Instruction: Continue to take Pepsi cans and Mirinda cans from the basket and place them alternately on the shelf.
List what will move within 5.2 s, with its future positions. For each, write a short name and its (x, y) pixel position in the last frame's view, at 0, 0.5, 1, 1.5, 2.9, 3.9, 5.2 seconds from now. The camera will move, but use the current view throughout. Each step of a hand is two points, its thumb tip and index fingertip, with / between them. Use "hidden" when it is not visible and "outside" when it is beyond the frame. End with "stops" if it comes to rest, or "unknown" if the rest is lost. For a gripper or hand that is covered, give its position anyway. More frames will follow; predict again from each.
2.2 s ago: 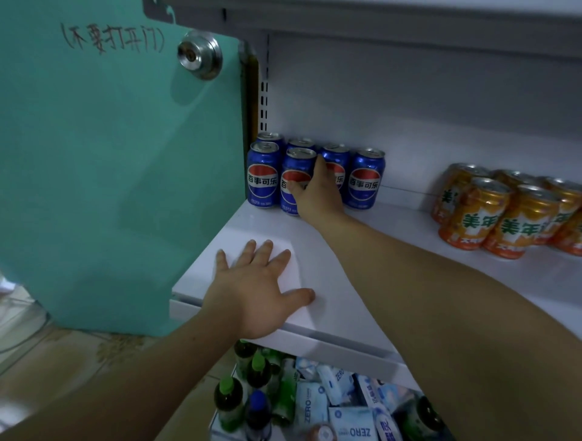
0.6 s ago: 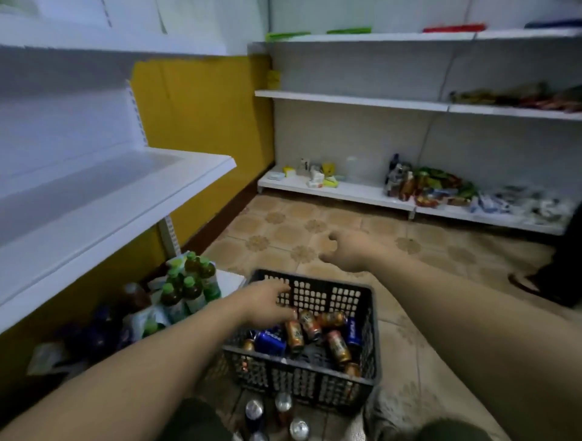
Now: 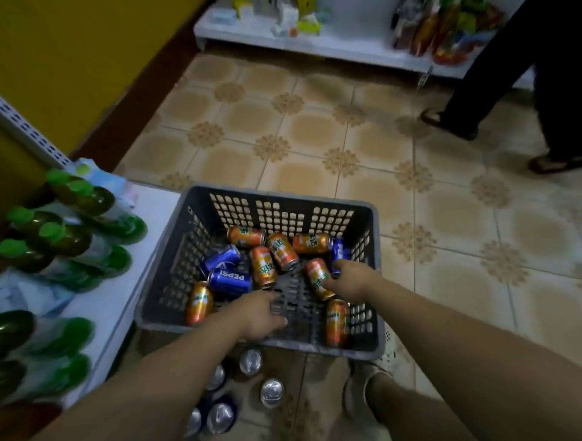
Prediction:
orange Mirinda can: (319, 277) (318, 274) (290, 273) outside hidden hidden hidden
left hand: (291, 321)/(282, 301) (298, 304)/(293, 287) (288, 305)/(287, 262) (46, 324)/outside unknown
right hand: (321, 277)/(334, 264) (311, 291)/(332, 277) (286, 274)/(300, 243) outside unknown

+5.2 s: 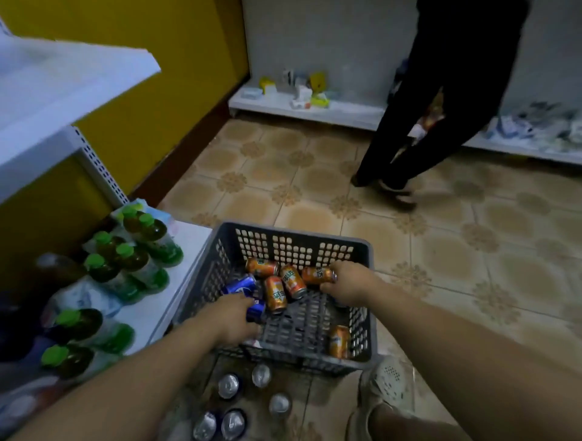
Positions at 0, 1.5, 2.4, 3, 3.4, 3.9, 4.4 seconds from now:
orange Mirinda can: (275, 294) (197, 228) hidden hidden outside outside outside
left hand: (264, 328)/(256, 302) (209, 274)/(195, 225) unknown
right hand: (319, 284)/(328, 274) (185, 232)/(210, 192) unknown

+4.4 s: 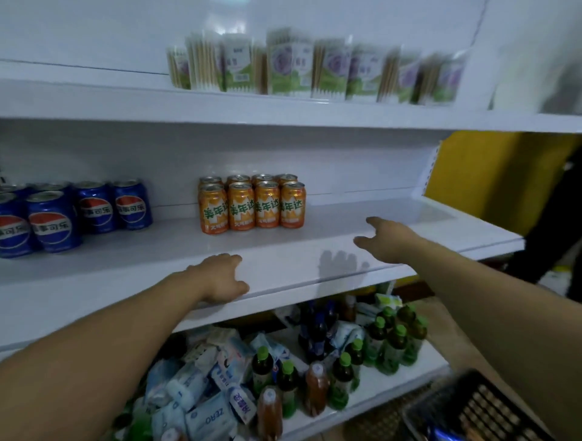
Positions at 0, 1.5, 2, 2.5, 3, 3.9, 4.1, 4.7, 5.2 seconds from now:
orange Mirinda can: hidden outside outside (577, 428) (428, 273) (224, 247) (222, 239) (215, 221) (213, 221)
left hand: (251, 283)/(237, 252) outside outside outside/(563, 419) (446, 306)/(420, 264) (183, 286)/(170, 265) stops
right hand: (352, 235)/(367, 213) outside outside (579, 409)/outside (411, 236)/(426, 238) (209, 239)/(232, 216) (210, 245)/(235, 212) (203, 227)/(229, 202) (224, 234)/(241, 221)

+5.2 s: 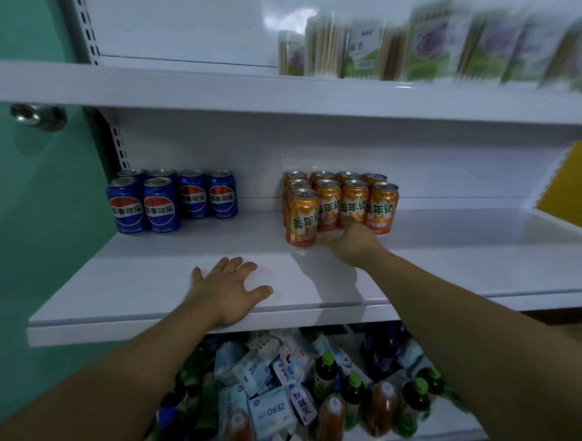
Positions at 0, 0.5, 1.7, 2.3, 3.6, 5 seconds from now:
blue Pepsi can: outside outside outside outside (376, 286) (195, 212)
left hand: (270, 282)/(255, 259) (496, 366)/(473, 312) outside outside (369, 314)/(354, 271) (183, 279)/(170, 255)
right hand: (314, 234)/(328, 221) (561, 315)/outside outside outside (358, 262)/(389, 237) (180, 223)/(209, 185)

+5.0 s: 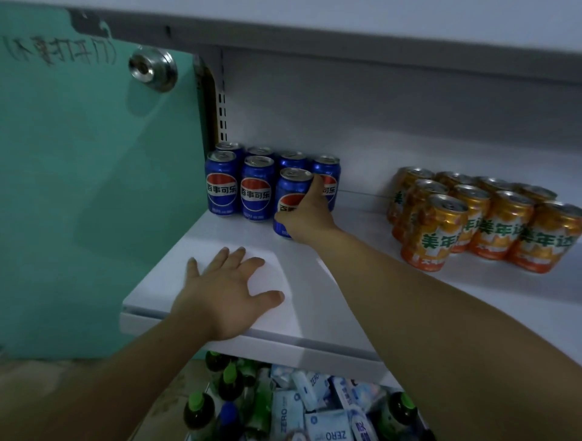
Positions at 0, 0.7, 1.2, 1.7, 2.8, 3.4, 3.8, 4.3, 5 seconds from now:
orange Mirinda can: outside outside outside outside outside outside outside outside (559, 315)
left hand: (279, 286)/(263, 251) (281, 287)/(262, 252) outside/(532, 328) unknown
right hand: (275, 213)/(312, 172) (284, 214)/(309, 197) outside unknown

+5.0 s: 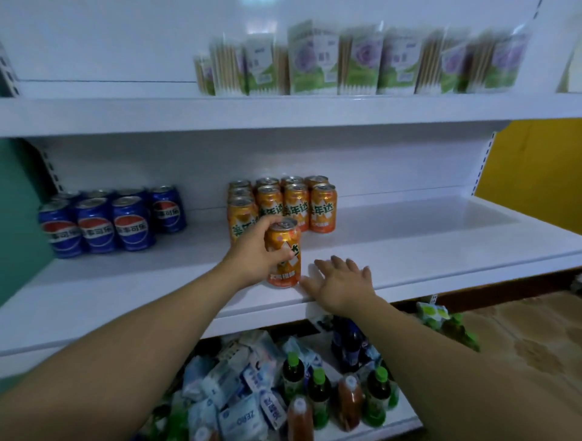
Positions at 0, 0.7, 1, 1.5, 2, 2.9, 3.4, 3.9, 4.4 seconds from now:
orange Mirinda can: (283, 253) (275, 225) (276, 221) stops
left hand: (294, 251)/(284, 217) (276, 223)/(270, 193) (275, 219)/(265, 194) (326, 244)/(318, 215) outside outside outside outside outside
right hand: (300, 277)/(316, 265) (306, 280)/(315, 263) (305, 280)/(315, 265) (369, 268)/(384, 263) outside outside outside outside outside

